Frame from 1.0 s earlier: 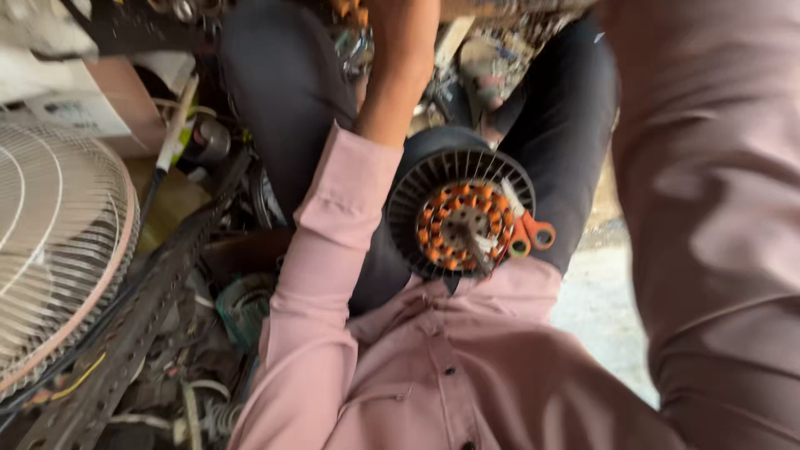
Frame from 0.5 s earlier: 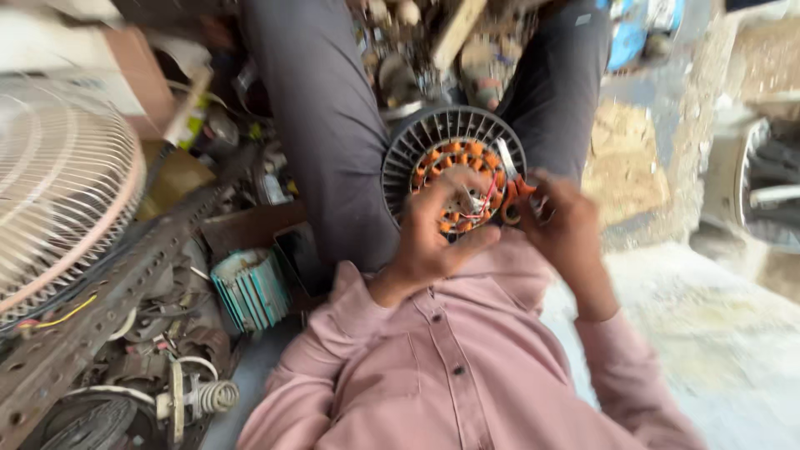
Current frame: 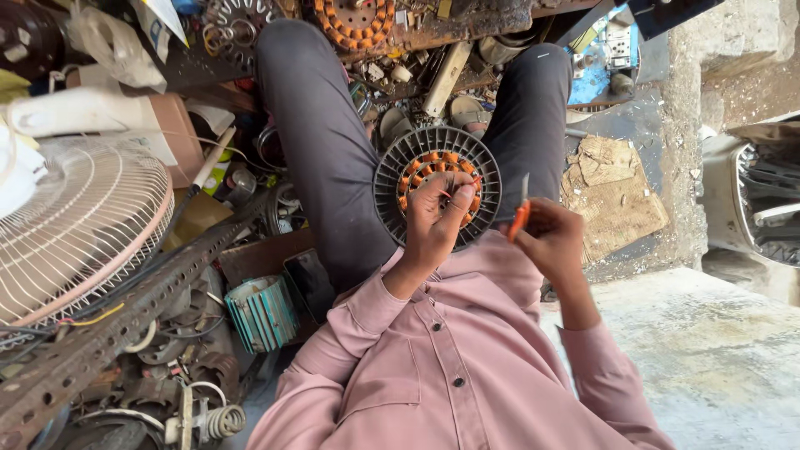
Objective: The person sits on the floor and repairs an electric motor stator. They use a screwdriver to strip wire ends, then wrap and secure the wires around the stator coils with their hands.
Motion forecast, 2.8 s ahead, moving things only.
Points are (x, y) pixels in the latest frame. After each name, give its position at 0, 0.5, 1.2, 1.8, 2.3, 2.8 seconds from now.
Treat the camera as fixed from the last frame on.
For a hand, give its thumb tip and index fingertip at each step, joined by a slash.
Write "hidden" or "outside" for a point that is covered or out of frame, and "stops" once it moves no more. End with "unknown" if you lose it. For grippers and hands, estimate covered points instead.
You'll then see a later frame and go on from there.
orange-handled scissors: (521, 210) (503, 215) (607, 146) (489, 219) (495, 218) (493, 213)
left hand: (468, 189)/(474, 188) (485, 199)/(484, 201) (478, 195)/(483, 197) (464, 198)/(466, 190) stops
right hand: (502, 226)/(511, 202) (508, 246)/(505, 216) (573, 167)/(574, 162) (493, 248)/(502, 230) (504, 245)/(501, 224) (505, 240)/(513, 227)

